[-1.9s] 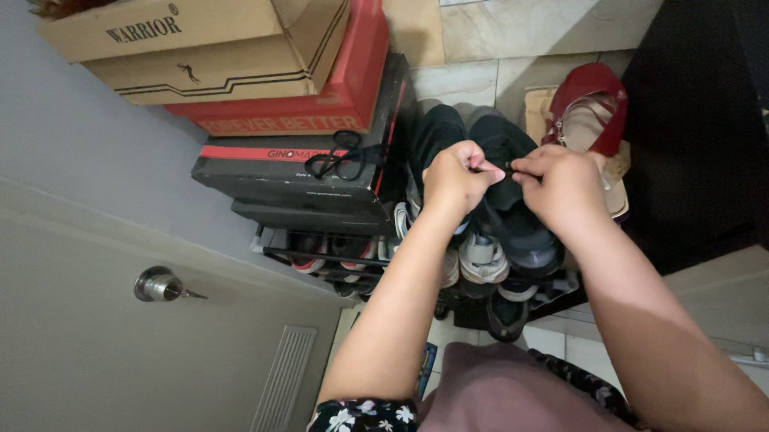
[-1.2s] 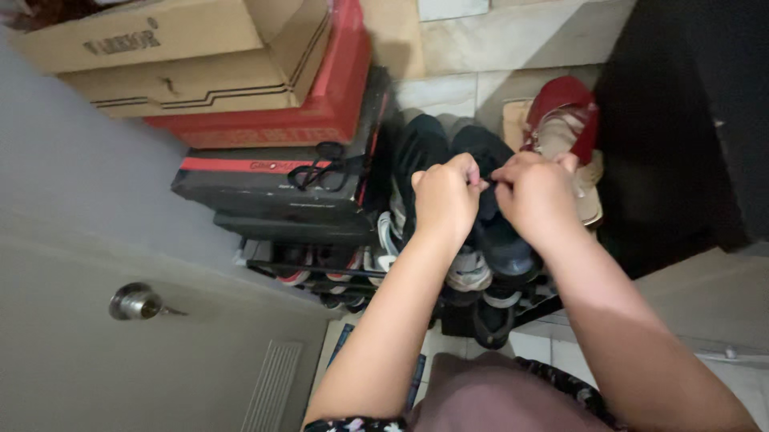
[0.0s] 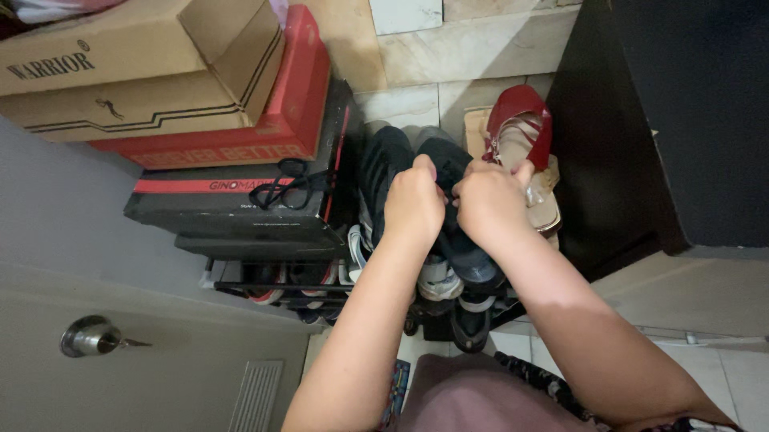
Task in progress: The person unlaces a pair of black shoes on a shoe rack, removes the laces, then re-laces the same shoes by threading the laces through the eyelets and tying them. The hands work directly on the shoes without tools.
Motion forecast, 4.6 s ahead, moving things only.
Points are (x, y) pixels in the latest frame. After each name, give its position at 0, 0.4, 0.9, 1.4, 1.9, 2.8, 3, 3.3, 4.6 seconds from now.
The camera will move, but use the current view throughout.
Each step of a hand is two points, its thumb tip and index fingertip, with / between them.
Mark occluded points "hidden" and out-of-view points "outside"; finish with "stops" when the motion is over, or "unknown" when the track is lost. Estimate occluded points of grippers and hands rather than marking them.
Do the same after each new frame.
black shoelace: (452, 194) (453, 195) (458, 190) (473, 156) (487, 170) (443, 184) (447, 186) (451, 186) (471, 188)
left hand: (433, 187)/(428, 179) (445, 205)/(431, 187) (437, 204)/(426, 193) (394, 162)/(379, 143) (432, 208)/(424, 202) (418, 168)/(416, 167) (435, 185)/(437, 172) (438, 191)/(442, 189) (466, 192)/(467, 193)
right hand: (463, 202)/(457, 204) (474, 207)/(469, 203) (480, 190)/(475, 191) (530, 109)/(530, 116) (614, 112)/(591, 112) (461, 194)/(478, 166) (469, 205)/(482, 186) (485, 195)/(493, 189) (496, 191)/(490, 186)

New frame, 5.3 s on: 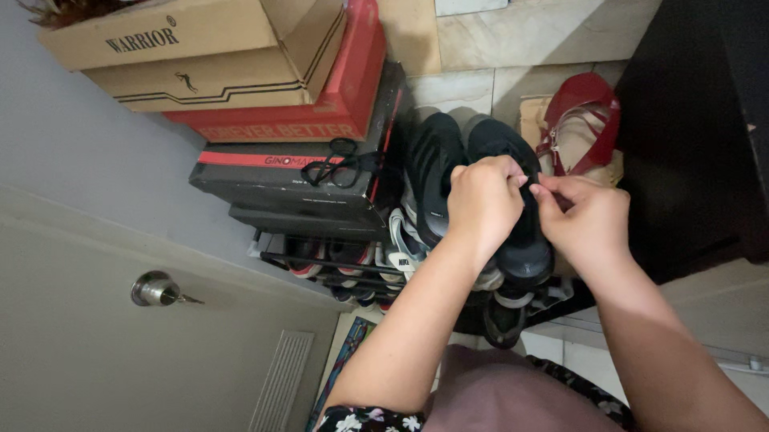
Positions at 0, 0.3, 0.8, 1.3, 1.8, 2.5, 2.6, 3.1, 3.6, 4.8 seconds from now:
black shoelace: (526, 178) (528, 177) (531, 172) (543, 171) (536, 177) (540, 171) (553, 166) (576, 177) (509, 178) (506, 179)
left hand: (519, 177)/(517, 181) (519, 178)/(519, 183) (525, 176)/(520, 177) (544, 197)/(541, 163) (537, 191)/(530, 173) (540, 204)/(527, 184) (540, 203)/(527, 182) (540, 202)/(526, 179) (492, 203)/(474, 186) (489, 200)/(472, 197)
right hand: (535, 186)/(543, 176) (537, 183)/(540, 174) (543, 176)/(546, 160) (550, 173)/(552, 171) (543, 173)/(544, 172) (570, 145)/(557, 150) (606, 131)/(596, 134) (700, 54)/(661, 67) (518, 171)/(538, 180) (524, 189)/(533, 163)

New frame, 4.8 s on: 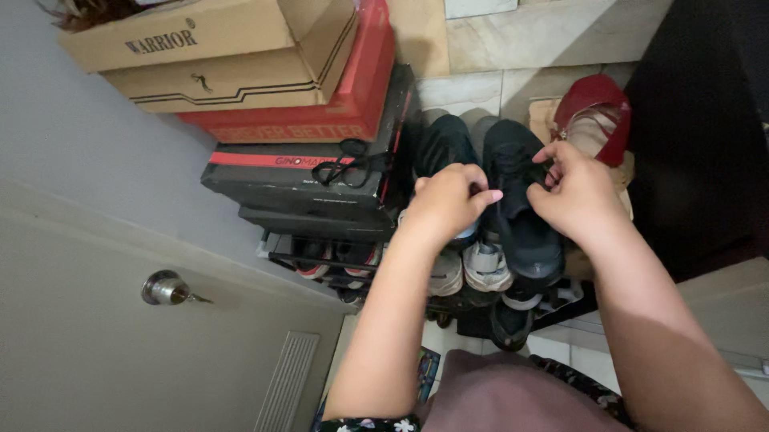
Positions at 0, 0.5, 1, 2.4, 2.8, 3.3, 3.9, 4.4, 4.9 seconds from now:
black shoelace: (514, 178) (519, 174) (520, 175) (509, 182) (504, 189) (504, 190) (503, 194) stops
left hand: (498, 199)/(481, 196) (482, 185)/(480, 186) (525, 199)/(493, 200) (492, 191)/(482, 189) (492, 191)/(480, 189) (485, 197)/(482, 193) (496, 198)/(485, 196) (491, 195)/(483, 192) (490, 199)/(485, 195)
right hand: (532, 188)/(541, 162) (555, 184)/(553, 159) (547, 185)/(566, 157) (522, 182)/(510, 170) (515, 187)/(511, 180) (515, 190)/(514, 188) (515, 192)/(517, 191) (517, 190)/(518, 190) (513, 194)/(511, 192)

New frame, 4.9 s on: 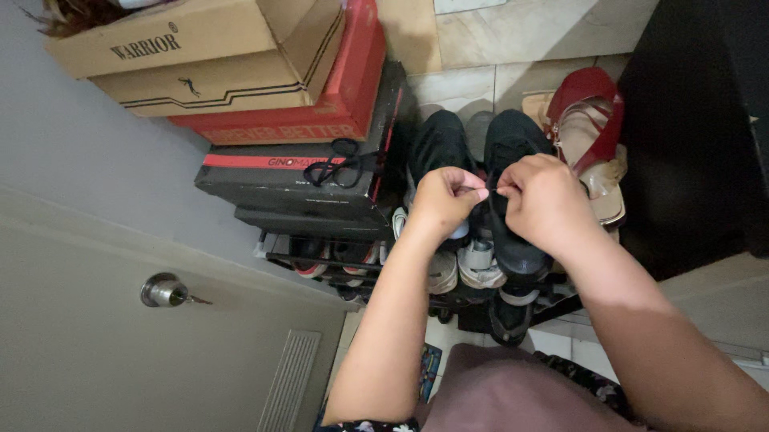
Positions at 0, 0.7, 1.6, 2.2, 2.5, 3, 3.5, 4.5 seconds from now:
black shoelace: (494, 190) (496, 185) (499, 192) (504, 196) (497, 192) (497, 194) (498, 197) (425, 177)
left hand: (486, 194)/(482, 191) (488, 189)/(477, 175) (488, 198)/(490, 193) (501, 197)/(501, 196) (497, 196)/(494, 194) (494, 199)/(488, 199) (494, 205)/(488, 202) (319, 157)/(331, 162)
right hand: (508, 190)/(506, 188) (507, 192)/(488, 168) (500, 207)/(518, 183) (502, 211)/(524, 190) (500, 206)/(528, 190) (498, 206)/(513, 197) (505, 207)/(512, 207) (491, 223)/(524, 189)

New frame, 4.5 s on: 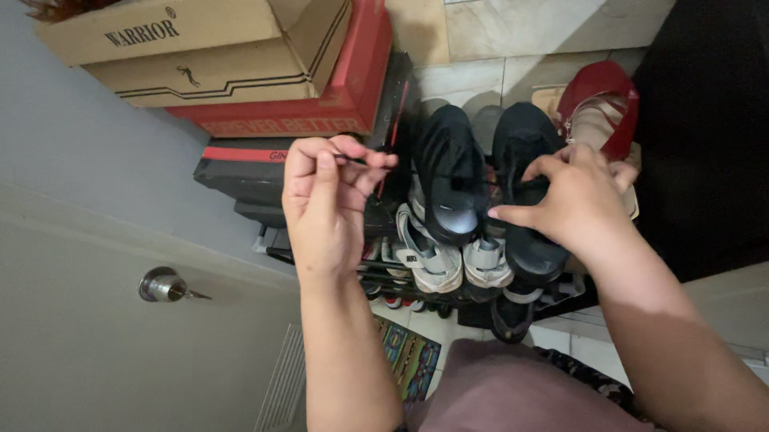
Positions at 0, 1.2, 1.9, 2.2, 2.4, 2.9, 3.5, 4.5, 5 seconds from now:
black shoelace: (433, 174) (492, 175) (421, 138) (478, 186) (519, 171) (528, 174) (516, 177) (528, 173) (531, 177)
left hand: (323, 152)/(336, 158) (489, 184)/(476, 176) (268, 43)/(335, 64) (479, 117)/(466, 125) (531, 159)/(539, 156) (510, 197)/(517, 190) (507, 184)/(507, 183) (512, 192)/(519, 190) (526, 181)/(524, 183)
right hand: (496, 220)/(529, 186) (536, 195)/(553, 180) (539, 191)/(551, 177) (540, 192)/(548, 181) (550, 190)/(552, 181) (579, 182)/(577, 176) (535, 193)/(542, 177) (548, 186)/(550, 178) (556, 185)/(558, 176)

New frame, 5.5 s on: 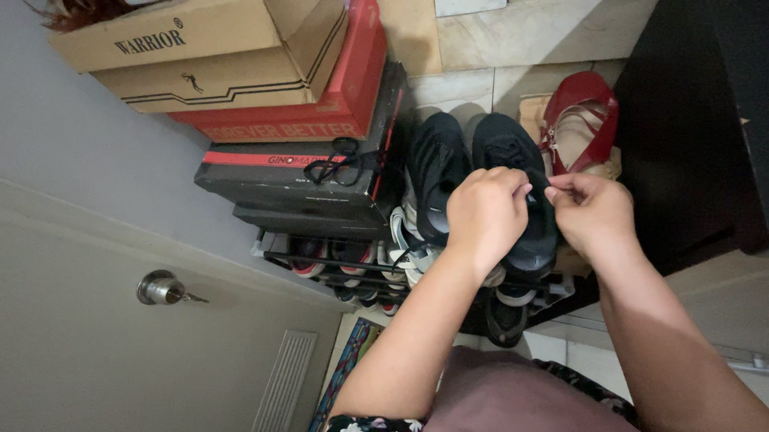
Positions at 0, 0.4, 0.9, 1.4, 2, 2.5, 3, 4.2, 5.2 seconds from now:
right hand: (548, 191)/(549, 183) (548, 194)/(552, 187) (545, 191)/(551, 182) (556, 192)/(584, 169) (545, 192)/(584, 181) (543, 195)/(566, 173) (554, 197)/(560, 188) stops

